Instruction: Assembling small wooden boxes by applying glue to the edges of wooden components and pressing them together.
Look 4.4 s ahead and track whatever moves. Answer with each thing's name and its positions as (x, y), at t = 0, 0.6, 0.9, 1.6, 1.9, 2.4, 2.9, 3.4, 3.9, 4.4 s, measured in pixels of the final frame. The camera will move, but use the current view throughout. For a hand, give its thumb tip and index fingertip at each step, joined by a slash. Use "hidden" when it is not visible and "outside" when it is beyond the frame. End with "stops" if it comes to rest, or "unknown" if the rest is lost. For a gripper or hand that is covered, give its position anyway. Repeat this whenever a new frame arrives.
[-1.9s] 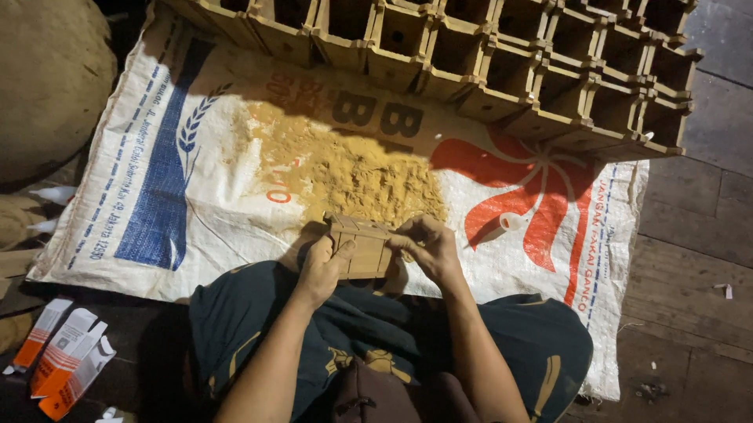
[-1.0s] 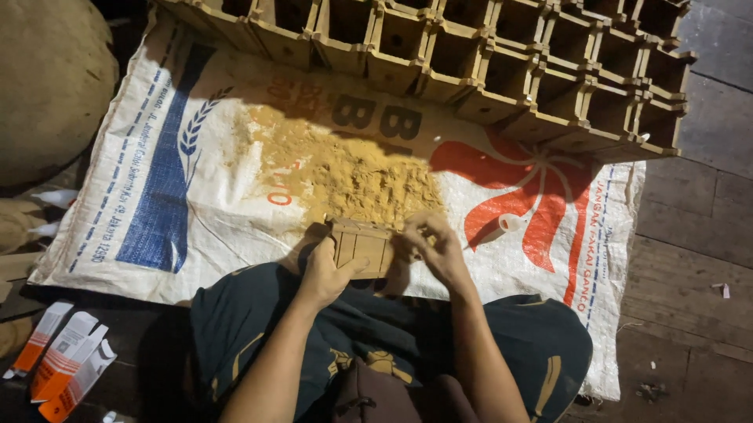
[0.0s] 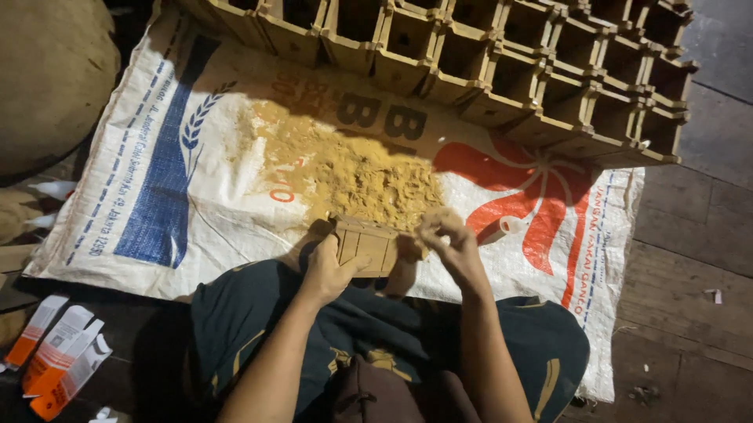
right hand: (413, 234)/(416, 234) (392, 231)/(397, 223) (412, 214)/(412, 200) (387, 234)/(395, 229) (384, 227)/(390, 219) (406, 216)/(411, 217) (375, 245)/(385, 219) (404, 186)/(406, 182) (370, 243)/(379, 236) (395, 202)/(395, 197)

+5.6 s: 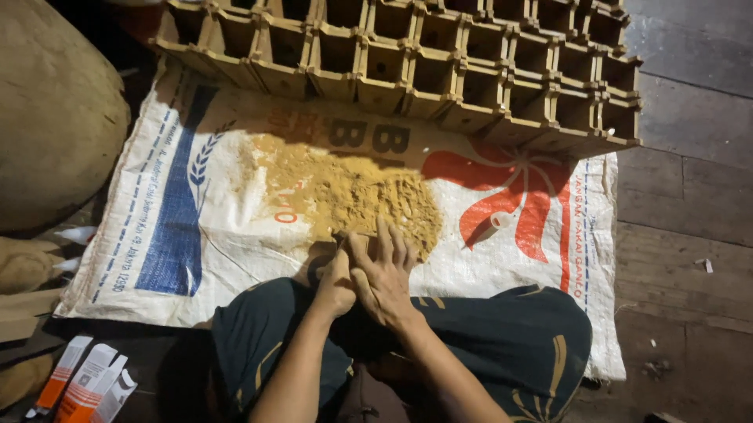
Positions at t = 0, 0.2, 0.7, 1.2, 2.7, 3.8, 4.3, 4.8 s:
small wooden box: (359, 253) (361, 253) (375, 255) (365, 255) (364, 251) (365, 254) (371, 257) (372, 255)
left hand: (364, 277)/(359, 235) (360, 281)/(355, 251) (381, 278)/(354, 267) (368, 278)/(355, 264) (365, 277)/(354, 255) (371, 273)/(354, 257) (374, 278)/(354, 267) (368, 279)/(349, 264)
right hand: (352, 267)/(347, 235) (353, 268)/(342, 245) (396, 219)/(401, 211) (377, 237)/(379, 238) (351, 271)/(350, 238) (373, 270)/(366, 248) (394, 223)/(394, 219) (423, 229)/(425, 230)

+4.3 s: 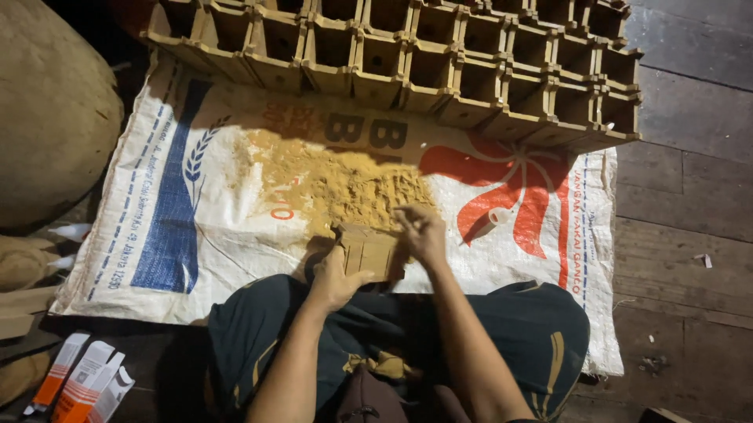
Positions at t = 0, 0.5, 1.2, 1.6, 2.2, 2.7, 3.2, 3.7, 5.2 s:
right hand: (391, 216)/(391, 213) (420, 223)/(423, 224) (400, 236)/(404, 226) (413, 240)/(412, 235) (379, 231)/(386, 224) (404, 233)/(406, 226) (373, 236)/(380, 235) (385, 213)/(388, 207) (409, 213)/(409, 201)

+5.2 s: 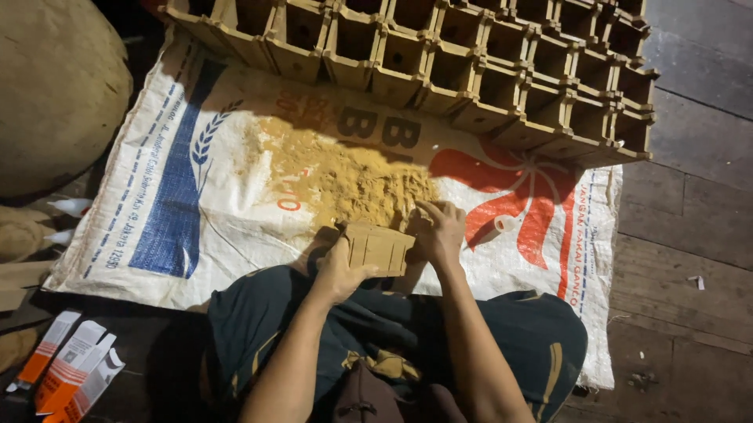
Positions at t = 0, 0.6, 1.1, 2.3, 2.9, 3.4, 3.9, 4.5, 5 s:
small white glue bottle: (494, 229) (494, 229) (494, 229) (494, 229) (494, 229) (494, 229) (494, 229) (494, 229) (478, 241)
left hand: (380, 269)/(356, 251) (376, 269)/(355, 254) (370, 269)/(357, 249) (365, 273)/(355, 259) (375, 272)/(356, 259) (373, 273)/(352, 261) (374, 274)/(353, 259) (374, 275)/(353, 261) (346, 247)/(347, 232)
right hand: (417, 217)/(418, 206) (414, 224)/(421, 228) (372, 269)/(375, 239) (370, 245)/(377, 225) (380, 241)/(386, 229) (409, 247)/(417, 231) (402, 226)/(405, 226) (493, 235)/(527, 243) (474, 245)/(473, 243)

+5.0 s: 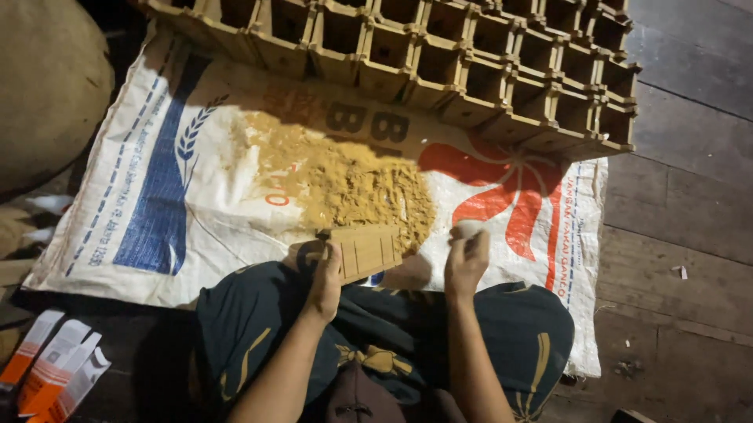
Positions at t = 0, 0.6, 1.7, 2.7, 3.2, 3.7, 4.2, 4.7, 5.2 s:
small white glue bottle: (466, 231) (358, 260) (376, 265) (352, 254) (351, 255) (349, 255) (354, 256) (364, 254) (372, 254)
left hand: (335, 239)/(336, 225) (318, 247)/(341, 255) (329, 238)/(365, 221) (322, 249)/(348, 236) (319, 249)/(339, 234) (319, 250)/(343, 230) (320, 247)/(348, 224) (315, 246)/(356, 251) (319, 247)/(359, 231)
right hand: (462, 236)/(462, 234) (357, 265)/(364, 253) (367, 269)/(371, 257) (356, 255)/(357, 247) (352, 257)/(357, 250) (350, 256)/(355, 253) (354, 257)/(359, 254) (364, 256)/(368, 252) (373, 255)/(377, 251)

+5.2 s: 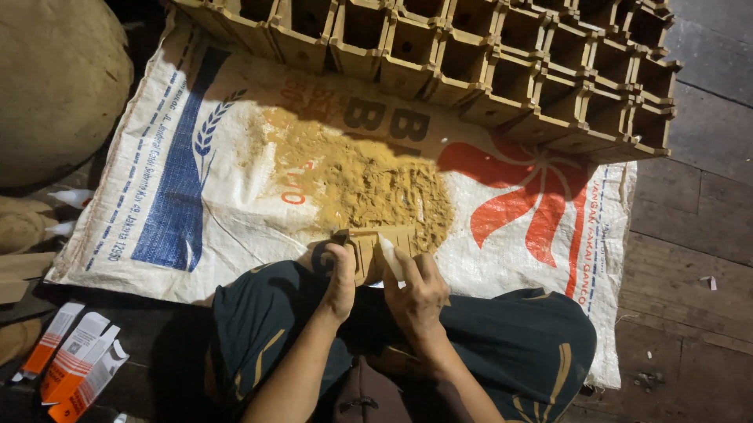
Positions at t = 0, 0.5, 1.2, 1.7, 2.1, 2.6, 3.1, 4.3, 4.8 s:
small wooden box: (375, 250) (374, 251) (372, 252) (373, 253) (375, 251) (369, 241) (359, 241) (287, 180) (239, 167)
small white glue bottle: (391, 257) (400, 255) (409, 255) (416, 253) (446, 247) (454, 247) (432, 249) (491, 236) (501, 226)
left hand: (337, 249)/(377, 233) (331, 250)/(356, 231) (329, 251)/(345, 232) (329, 254)/(342, 237) (331, 251)/(344, 238) (338, 252)/(343, 240) (324, 252)/(337, 237) (312, 205)/(272, 187) (258, 177)/(241, 179)
right hand: (391, 258)/(395, 254) (401, 260)/(403, 253) (407, 256)/(411, 251) (417, 256)/(420, 250) (441, 248)/(451, 244) (447, 246)/(460, 239) (434, 254)/(438, 243) (476, 236)/(493, 233) (500, 229)/(509, 227)

